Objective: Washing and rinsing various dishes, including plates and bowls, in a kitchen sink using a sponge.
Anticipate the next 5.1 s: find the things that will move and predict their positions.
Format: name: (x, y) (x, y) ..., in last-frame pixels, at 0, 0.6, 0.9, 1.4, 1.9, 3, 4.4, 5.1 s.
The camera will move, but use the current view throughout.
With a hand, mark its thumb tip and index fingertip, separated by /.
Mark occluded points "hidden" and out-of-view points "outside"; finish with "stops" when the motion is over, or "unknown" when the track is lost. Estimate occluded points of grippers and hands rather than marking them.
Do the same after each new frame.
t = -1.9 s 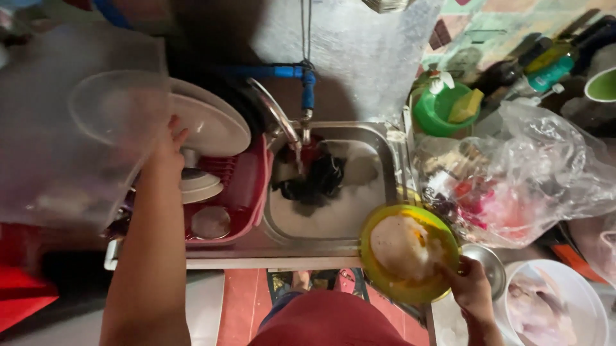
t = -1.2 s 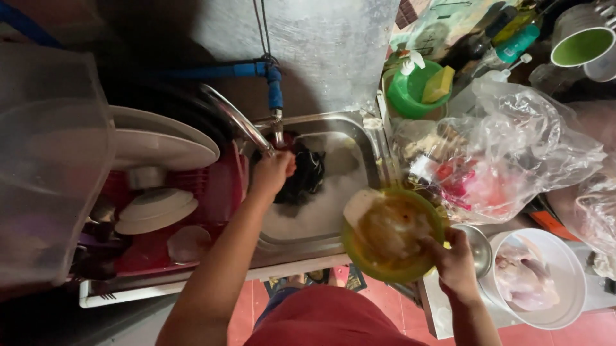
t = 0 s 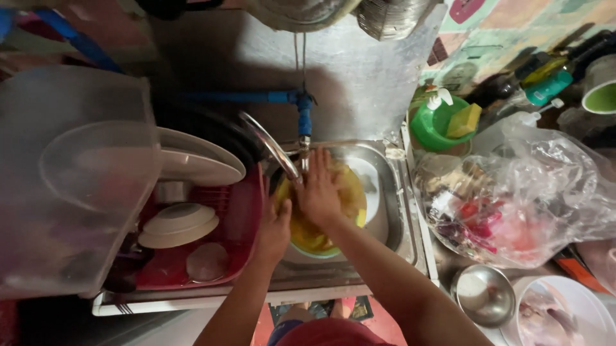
translucent yellow plate: (322, 210) (322, 203) (323, 200) (317, 213) (351, 204) (334, 204) (311, 197) (329, 188)
divided children's plate: (320, 254) (319, 209) (317, 210) (317, 219) (336, 202) (329, 182) (301, 189) (314, 191)
left hand: (293, 204)/(283, 188) (282, 205)/(285, 192) (285, 197)/(278, 191) (286, 204)/(281, 197) (309, 183)/(303, 186) (306, 179)/(296, 176) (272, 189)/(273, 199) (290, 184)/(284, 188)
right hand: (294, 186)/(307, 155) (315, 214)/(323, 181) (292, 195)/(302, 167) (321, 195)/(337, 171) (387, 192)/(397, 191) (329, 252)/(327, 248) (327, 246)/(342, 186) (293, 192)/(305, 159)

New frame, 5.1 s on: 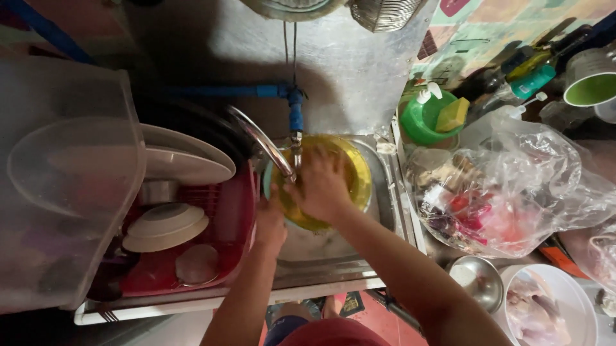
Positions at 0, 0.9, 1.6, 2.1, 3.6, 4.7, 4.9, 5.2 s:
translucent yellow plate: (321, 183) (310, 195) (328, 205) (387, 190) hidden (301, 245) (302, 249) (307, 247)
divided children's plate: (306, 186) (301, 191) (301, 185) (315, 191) (327, 201) (293, 199) (299, 202) (300, 195)
left hand: (282, 180)/(275, 184) (269, 197)/(264, 192) (273, 181)/(268, 190) (288, 186)/(284, 185) (301, 175)/(292, 169) (286, 197)/(273, 196) (292, 196)/(279, 195) (292, 186)/(282, 190)
right hand: (285, 188)/(297, 154) (329, 152)/(337, 164) (358, 191)/(353, 184) (406, 196)/(406, 188) (361, 207)/(361, 200) (288, 183)/(298, 153) (298, 167)/(300, 149) (284, 203)/(282, 180)

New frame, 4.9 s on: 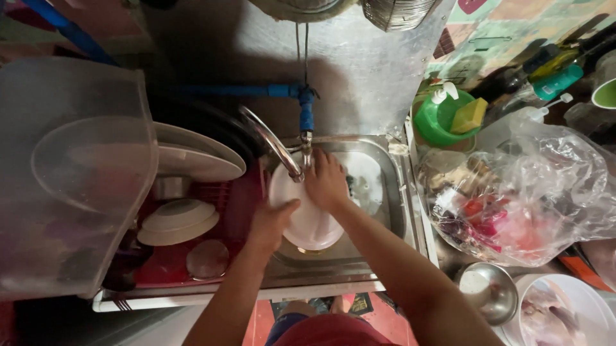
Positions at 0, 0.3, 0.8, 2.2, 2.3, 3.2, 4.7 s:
translucent yellow plate: (310, 250) (315, 248) (323, 246) (338, 209) (339, 207) (303, 206) hidden
divided children's plate: (308, 204) (309, 196) (317, 199) (345, 204) (335, 216) (302, 209) (195, 185)
left hand: (301, 198)/(289, 196) (301, 188)/(292, 191) (309, 194)/(294, 189) (296, 167)/(319, 174) (302, 175)/(317, 180) (280, 210)/(263, 198) (144, 205)/(148, 178)
right hand: (308, 168)/(310, 150) (294, 204)/(292, 180) (323, 174)/(331, 159) (366, 236)/(382, 218) (361, 241)/(369, 229) (344, 196)/(333, 199) (204, 203)/(202, 194)

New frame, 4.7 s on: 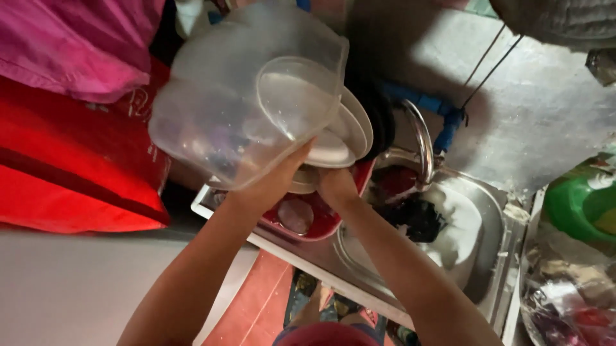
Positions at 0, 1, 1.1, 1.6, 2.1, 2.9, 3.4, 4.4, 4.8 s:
divided children's plate: (322, 149) (332, 135) stops
black dishcloth: (414, 217) (414, 217) (414, 217) (414, 217) (414, 217) (449, 220) (444, 238) (450, 236) (437, 246)
left hand: (303, 141)/(305, 124) (327, 153)/(325, 133) (360, 180)/(360, 167) (421, 199)/(408, 204) (421, 189)/(414, 190) (423, 208)/(421, 206) (464, 219)/(433, 209) (457, 209)/(448, 213) (439, 224)/(437, 235)
right hand: (313, 169)/(315, 161) (393, 196)/(388, 191) (403, 190)/(398, 188) (391, 214)/(394, 201) (392, 215)/(397, 215) (462, 215)/(462, 214) (459, 231)/(448, 236) (458, 219)/(462, 227) (439, 233)/(450, 235)

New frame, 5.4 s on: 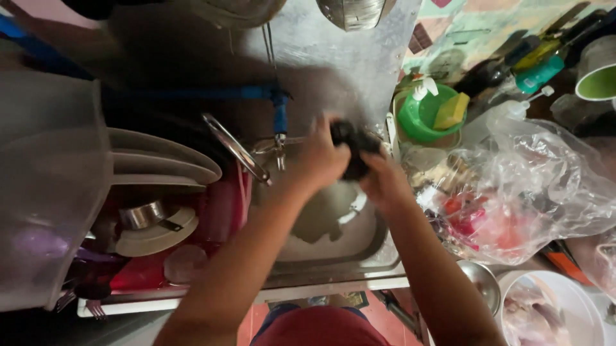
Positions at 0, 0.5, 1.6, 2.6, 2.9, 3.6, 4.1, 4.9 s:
black dishcloth: (353, 149) (277, 101) (284, 104) (278, 101) stops
left hand: (342, 147)/(336, 119) (262, 92)/(252, 90) (271, 109)/(263, 80) (305, 106)/(295, 78) (332, 210)/(334, 200) (329, 206)/(336, 186) (317, 208)/(329, 201) (334, 230)/(323, 219)
right hand: (364, 159)/(365, 147) (284, 95)/(293, 89) (287, 110)/(299, 94) (318, 122)/(319, 105) (349, 164)/(343, 164) (344, 240)/(342, 228) (339, 244)/(339, 231) (339, 244)/(341, 232)

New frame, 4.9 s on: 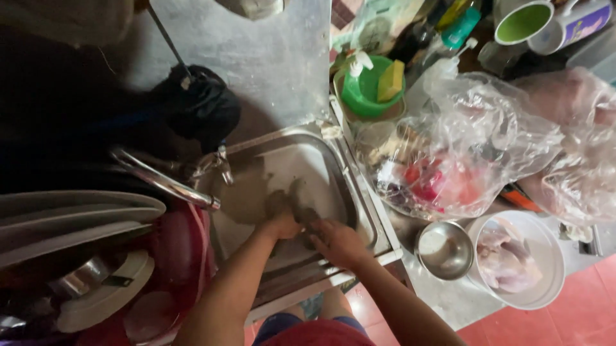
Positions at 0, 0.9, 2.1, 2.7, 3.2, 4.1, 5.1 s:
clear plastic bag of scraps: (457, 149) (457, 149) (447, 143) (463, 140) (452, 140) (428, 168) (428, 168)
left hand: (305, 226)/(292, 217) (281, 198)/(281, 200) (301, 176)/(309, 170) (462, 121)/(466, 118) (244, 192)/(251, 201) (195, 187)/(202, 176) (225, 209)/(225, 211)
right hand: (312, 240)/(311, 227) (312, 240)/(313, 229) (407, 185)/(406, 162) (423, 197)/(417, 183) (406, 187)/(414, 167) (312, 193)/(305, 174) (202, 198)/(211, 186)

